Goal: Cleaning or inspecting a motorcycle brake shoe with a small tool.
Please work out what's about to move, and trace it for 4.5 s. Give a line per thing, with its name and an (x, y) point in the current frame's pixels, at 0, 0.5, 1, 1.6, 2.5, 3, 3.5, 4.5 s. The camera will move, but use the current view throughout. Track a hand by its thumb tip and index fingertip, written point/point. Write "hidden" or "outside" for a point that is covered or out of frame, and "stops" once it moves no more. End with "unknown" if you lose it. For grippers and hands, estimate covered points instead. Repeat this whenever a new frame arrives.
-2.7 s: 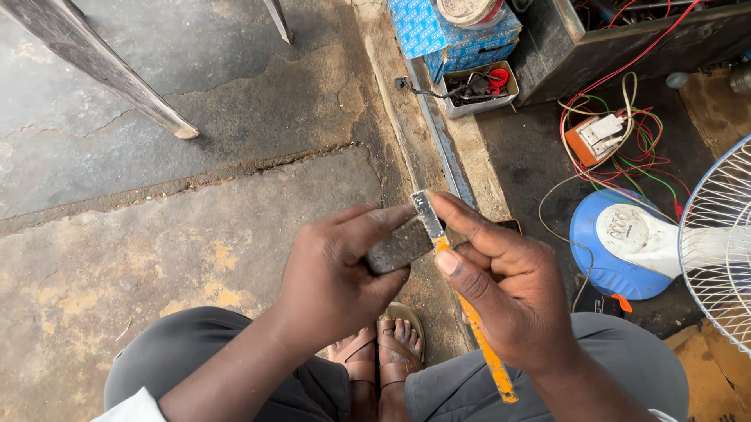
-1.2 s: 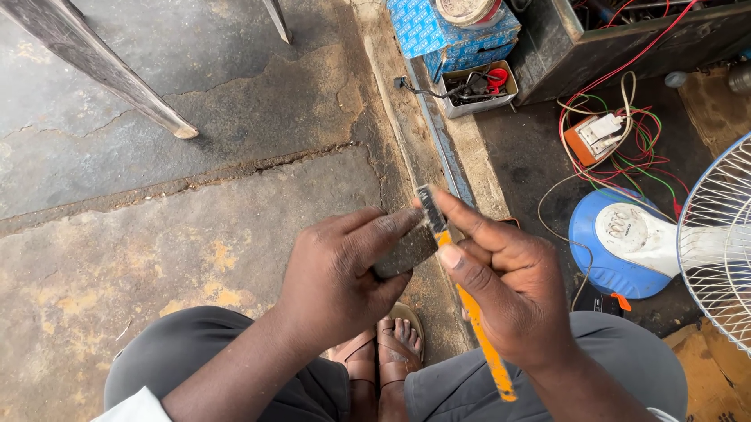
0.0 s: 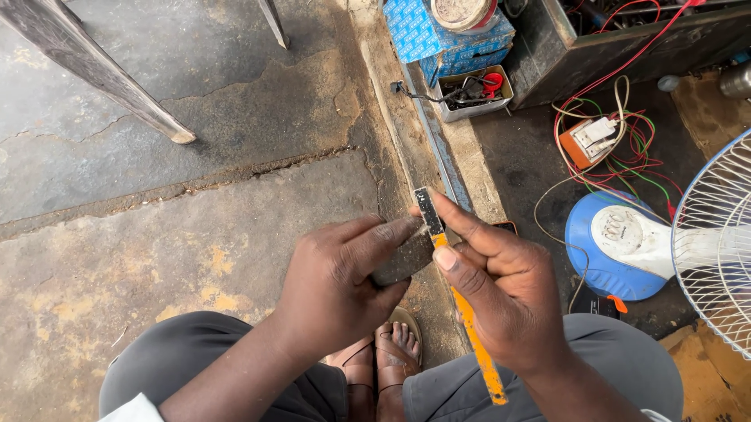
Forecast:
curved grey brake shoe: (402, 259) (395, 248) (393, 261) (392, 261) hidden hidden (406, 293) (347, 265)
orange hacksaw blade: (460, 297) (456, 300) (455, 293) (452, 294) hidden hidden (433, 286) (474, 305)

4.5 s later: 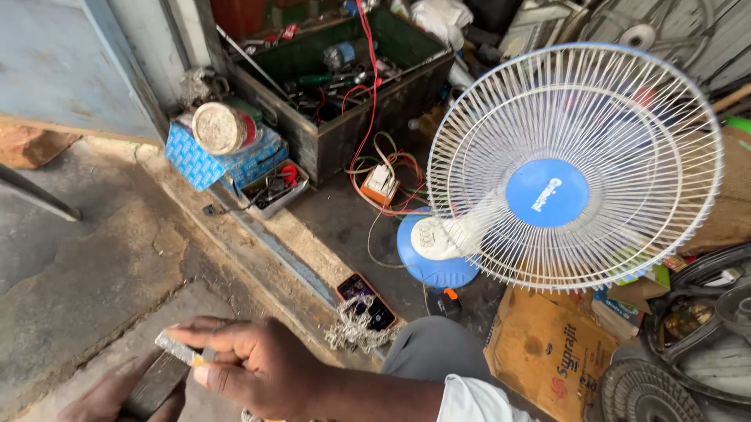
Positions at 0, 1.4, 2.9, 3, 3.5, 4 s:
curved grey brake shoe: (156, 384) (172, 383) (223, 361) (212, 356) (217, 361) (224, 360)
orange hacksaw blade: (202, 365) (210, 353) (277, 367) stops
left hand: (178, 395)/(167, 347) (189, 388)/(170, 342) (229, 381)/(215, 328) stops
right hand: (205, 367)/(180, 323) (207, 369)/(181, 330) (240, 346)/(226, 304) stops

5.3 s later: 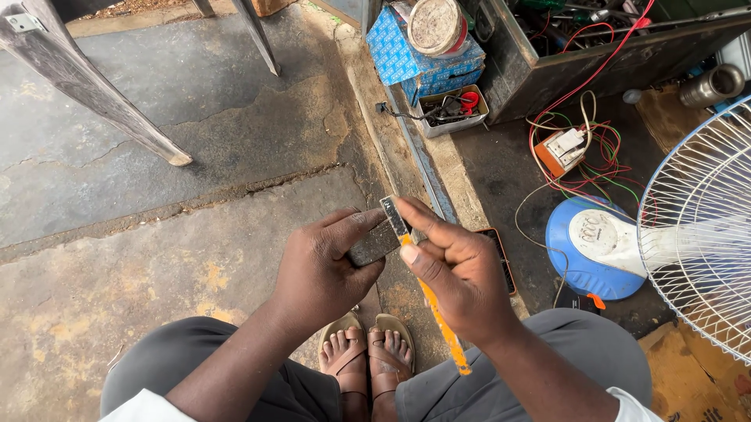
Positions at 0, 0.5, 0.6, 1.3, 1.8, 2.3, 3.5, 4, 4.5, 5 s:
curved grey brake shoe: (374, 244) (380, 249) (374, 242) (377, 251) (364, 241) (369, 250) (373, 247) (361, 244) (340, 221) (344, 227)
orange hacksaw blade: (426, 286) (428, 280) (424, 284) (425, 284) (418, 278) (421, 275) (424, 282) (413, 283) (421, 233) (384, 223)
left hand: (380, 266)/(386, 212) (381, 267)/(390, 211) (381, 266)/(388, 210) (379, 268)/(388, 210) (371, 264)/(378, 211) (371, 265)/(377, 216) (373, 265)/(382, 211) (367, 263)/(373, 213) (362, 236)/(361, 211) (369, 248)/(367, 218)
right hand: (409, 249)/(401, 199) (408, 246)/(400, 196) (408, 248)/(402, 196) (405, 250)/(399, 198) (403, 245)/(397, 191) (404, 242)/(396, 190) (401, 249)/(395, 199) (397, 249)/(394, 198) (422, 204)/(432, 152) (385, 231)/(391, 223)

